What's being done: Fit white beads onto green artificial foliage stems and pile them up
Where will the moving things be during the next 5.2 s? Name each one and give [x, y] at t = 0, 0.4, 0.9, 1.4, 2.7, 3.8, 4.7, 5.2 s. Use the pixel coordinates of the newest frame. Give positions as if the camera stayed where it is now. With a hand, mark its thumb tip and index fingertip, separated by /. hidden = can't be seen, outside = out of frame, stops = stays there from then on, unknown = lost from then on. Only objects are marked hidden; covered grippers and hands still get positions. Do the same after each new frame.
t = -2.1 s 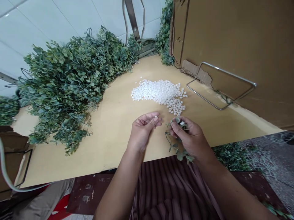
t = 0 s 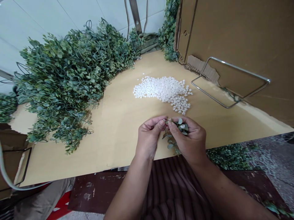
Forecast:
green artificial foliage sprig: [175, 134] [175, 134] [174, 131] [178, 132] [175, 145] [187, 133] [179, 132] [179, 132]
left hand: [168, 121]/[165, 119] [168, 122]/[166, 119] [172, 123]/[169, 114] [174, 126]/[171, 116] [165, 129]/[172, 128] [179, 117]/[175, 115] [176, 126]/[172, 123] [178, 127]/[173, 123]
right hand: [168, 123]/[170, 124] [169, 123]/[170, 125] [181, 136]/[180, 135] [177, 125]/[170, 116] [176, 132]/[170, 128] [187, 125]/[186, 127] [179, 129]/[182, 134] [179, 129]/[183, 135]

